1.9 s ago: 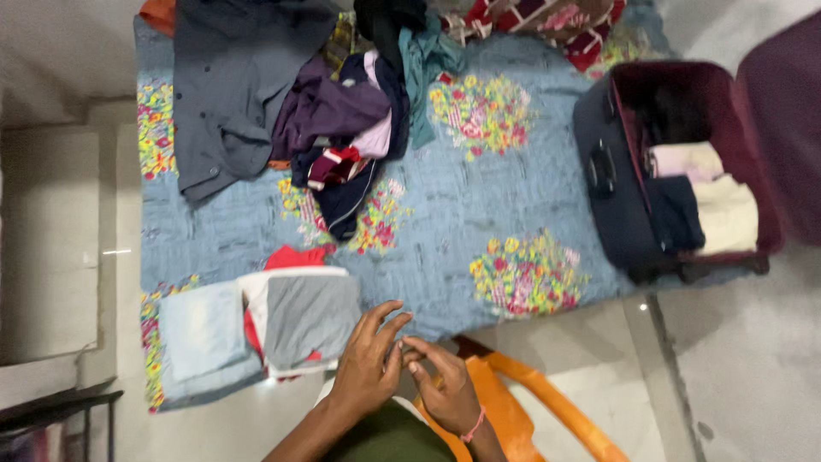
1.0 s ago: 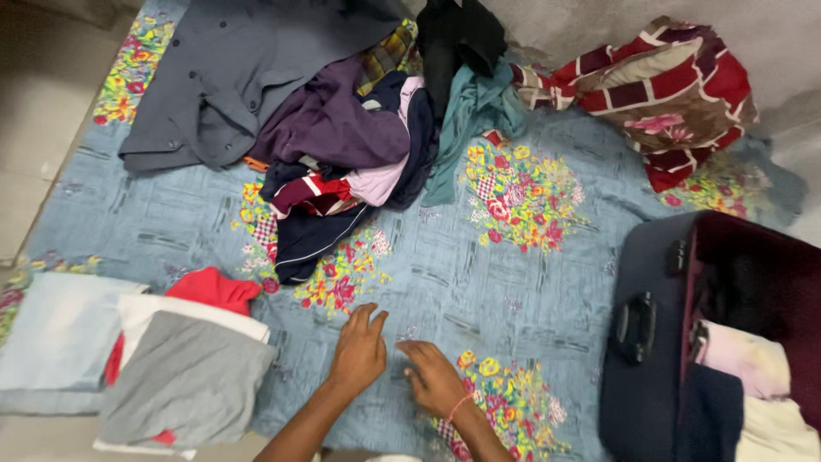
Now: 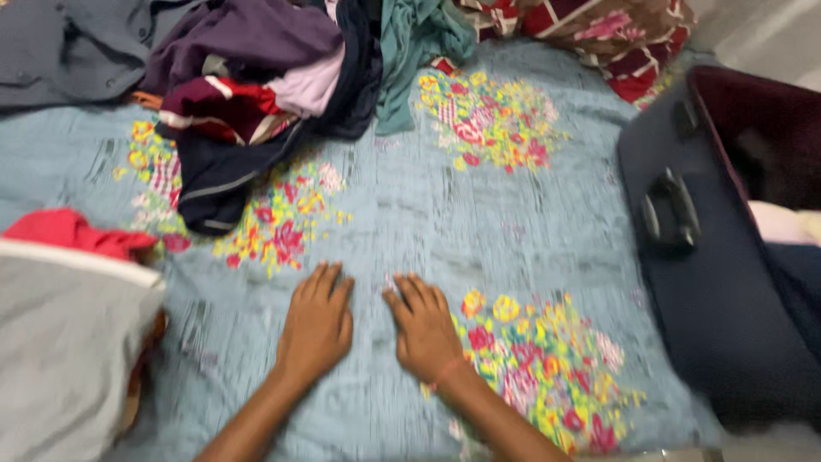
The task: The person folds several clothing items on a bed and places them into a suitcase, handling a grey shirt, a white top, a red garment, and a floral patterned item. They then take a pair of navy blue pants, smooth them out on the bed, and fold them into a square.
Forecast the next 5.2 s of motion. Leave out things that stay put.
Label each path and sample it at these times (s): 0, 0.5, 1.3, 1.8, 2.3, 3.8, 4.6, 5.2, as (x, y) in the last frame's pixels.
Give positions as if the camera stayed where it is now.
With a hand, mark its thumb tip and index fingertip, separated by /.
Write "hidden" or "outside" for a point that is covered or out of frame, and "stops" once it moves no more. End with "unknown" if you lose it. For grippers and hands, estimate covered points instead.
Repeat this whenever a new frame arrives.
folded grey shirt: (67, 353) (67, 353) (67, 353) (67, 353) (67, 353) outside outside outside
left hand: (343, 311)/(348, 278) (340, 332)/(337, 303) (343, 353)/(339, 320) (303, 348)/(310, 314) (136, 322)/(109, 275) outside outside outside
right hand: (405, 330)/(388, 289) (407, 312)/(399, 298) (409, 315)/(402, 303) (412, 313)/(405, 302) (412, 313)/(405, 301) (29, 456)/(104, 371) outside/(77, 339) outside/(91, 378)

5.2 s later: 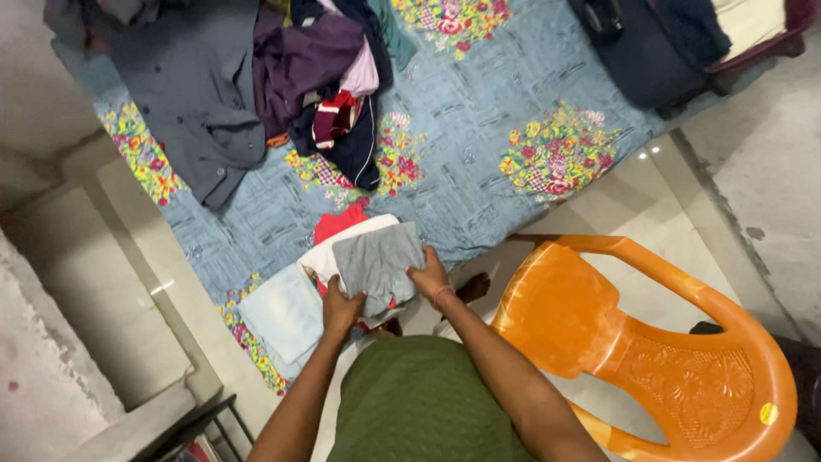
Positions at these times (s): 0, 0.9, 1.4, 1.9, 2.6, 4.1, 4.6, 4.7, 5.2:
folded grey shirt: (378, 267) (406, 236) (539, 216) (662, 221) (726, 120) (688, 45) (717, 33) stops
left hand: (364, 294)/(337, 277) (367, 259)/(357, 224) (488, 212)/(473, 178) (619, 208)/(582, 173) (693, 116)/(659, 81) (673, 66)/(629, 55) (705, 58)/(678, 36) (707, 56)/(682, 32) (635, 114)/(610, 91)
right hand: (407, 268)/(419, 248) (437, 246)/(436, 210) (549, 234)/(549, 197) (666, 238)/(665, 195) (740, 138)/(730, 112) (717, 45)/(734, 7) (745, 24)/outside (740, 25)/outside (696, 74)/(699, 40)

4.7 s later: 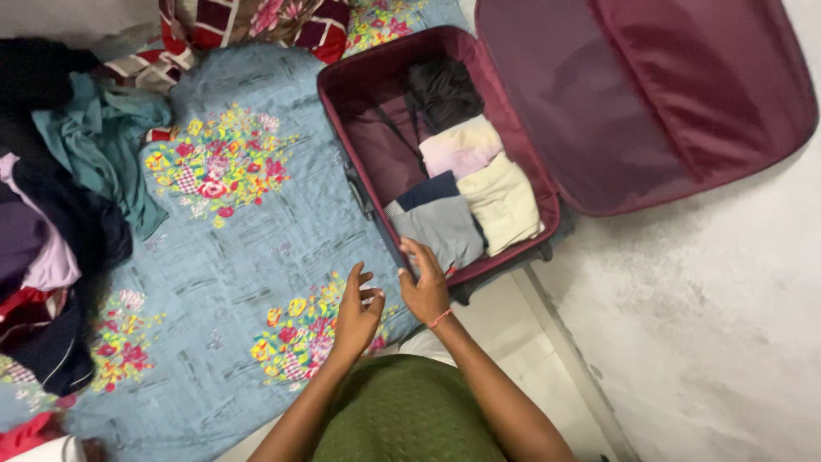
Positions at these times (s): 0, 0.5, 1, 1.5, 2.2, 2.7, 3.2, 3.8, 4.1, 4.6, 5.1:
folded white garment: (49, 452) (49, 452) (49, 452) (49, 452) outside outside outside outside outside outside (388, 390)
left hand: (381, 296)/(361, 263) (294, 369)/(268, 340) outside/(208, 443) outside outside outside outside outside/(11, 457) outside/(141, 435) outside/(285, 406) (363, 378)/(352, 321)
right hand: (402, 271)/(405, 239) (326, 347)/(316, 316) (269, 436)/(249, 411) outside/(130, 455) outside/(160, 424) outside/(121, 447) outside/(103, 445) outside/(157, 409) outside/(267, 420) outside/(384, 429) (410, 391)/(437, 358)

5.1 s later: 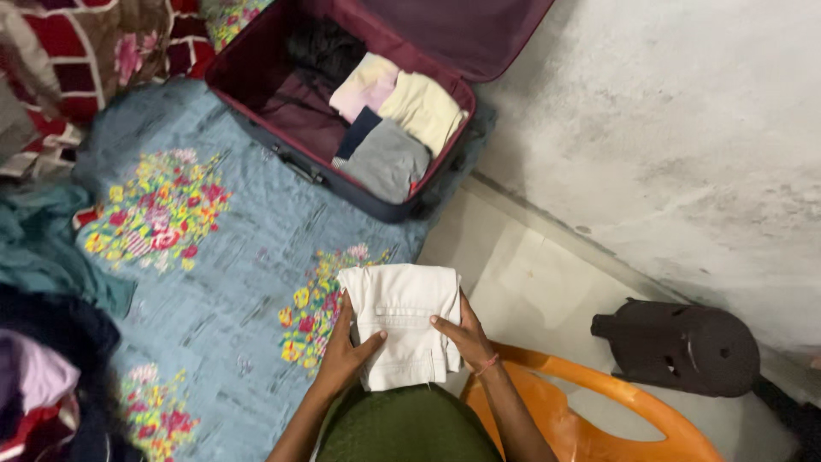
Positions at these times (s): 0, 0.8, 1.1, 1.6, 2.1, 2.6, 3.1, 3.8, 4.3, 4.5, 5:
folded white garment: (404, 323) (391, 202) (426, 143) (440, 119) (444, 116) (465, 81) (471, 82) (451, 119) stops
left hand: (383, 334)/(347, 293) (374, 215)/(331, 196) (417, 171)/(374, 162) (438, 140)/(397, 135) (441, 133)/(400, 119) (457, 173)/(435, 163) (454, 259)/(430, 258) outside outside outside outside
right hand: (431, 320)/(442, 281) (415, 190)/(427, 158) (450, 122)/(454, 86) (459, 99)/(453, 67) (458, 101)/(456, 74) (469, 114)/(457, 62) (474, 115)/(458, 63) (384, 409)/(342, 407) outside outside outside

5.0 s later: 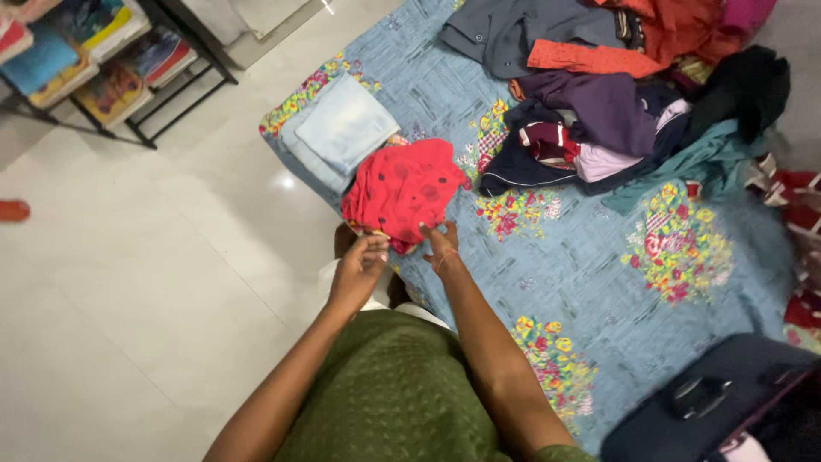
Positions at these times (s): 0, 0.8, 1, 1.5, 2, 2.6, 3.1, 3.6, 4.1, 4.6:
red spotted garment: (404, 190) (396, 189) (379, 182) (441, 260) (509, 430) outside outside outside outside outside
left hand: (385, 257)/(386, 240) (349, 149)/(355, 154) (348, 137)/(372, 156) (425, 256)/(457, 236) (533, 459)/(555, 431) outside outside outside outside outside
right hand: (421, 225)/(443, 220) (405, 193)/(411, 168) (397, 218)/(400, 180) (459, 360)/(472, 303) outside outside outside outside outside outside

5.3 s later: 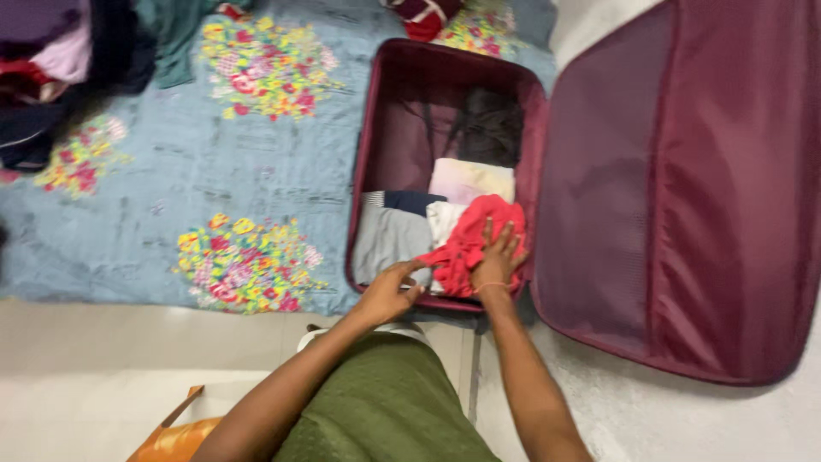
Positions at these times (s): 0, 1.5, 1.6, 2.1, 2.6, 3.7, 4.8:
red spotted garment: (480, 244) hidden hidden hidden (468, 273) stops
pink and orange floral cloth: outside outside outside outside (56, 281) (28, 289) (231, 350)
left hand: (421, 289)/(424, 262) outside outside outside outside outside (175, 328)/(203, 345)
right hand: (468, 259)/(492, 218) outside outside outside outside outside (139, 410)/(181, 376)

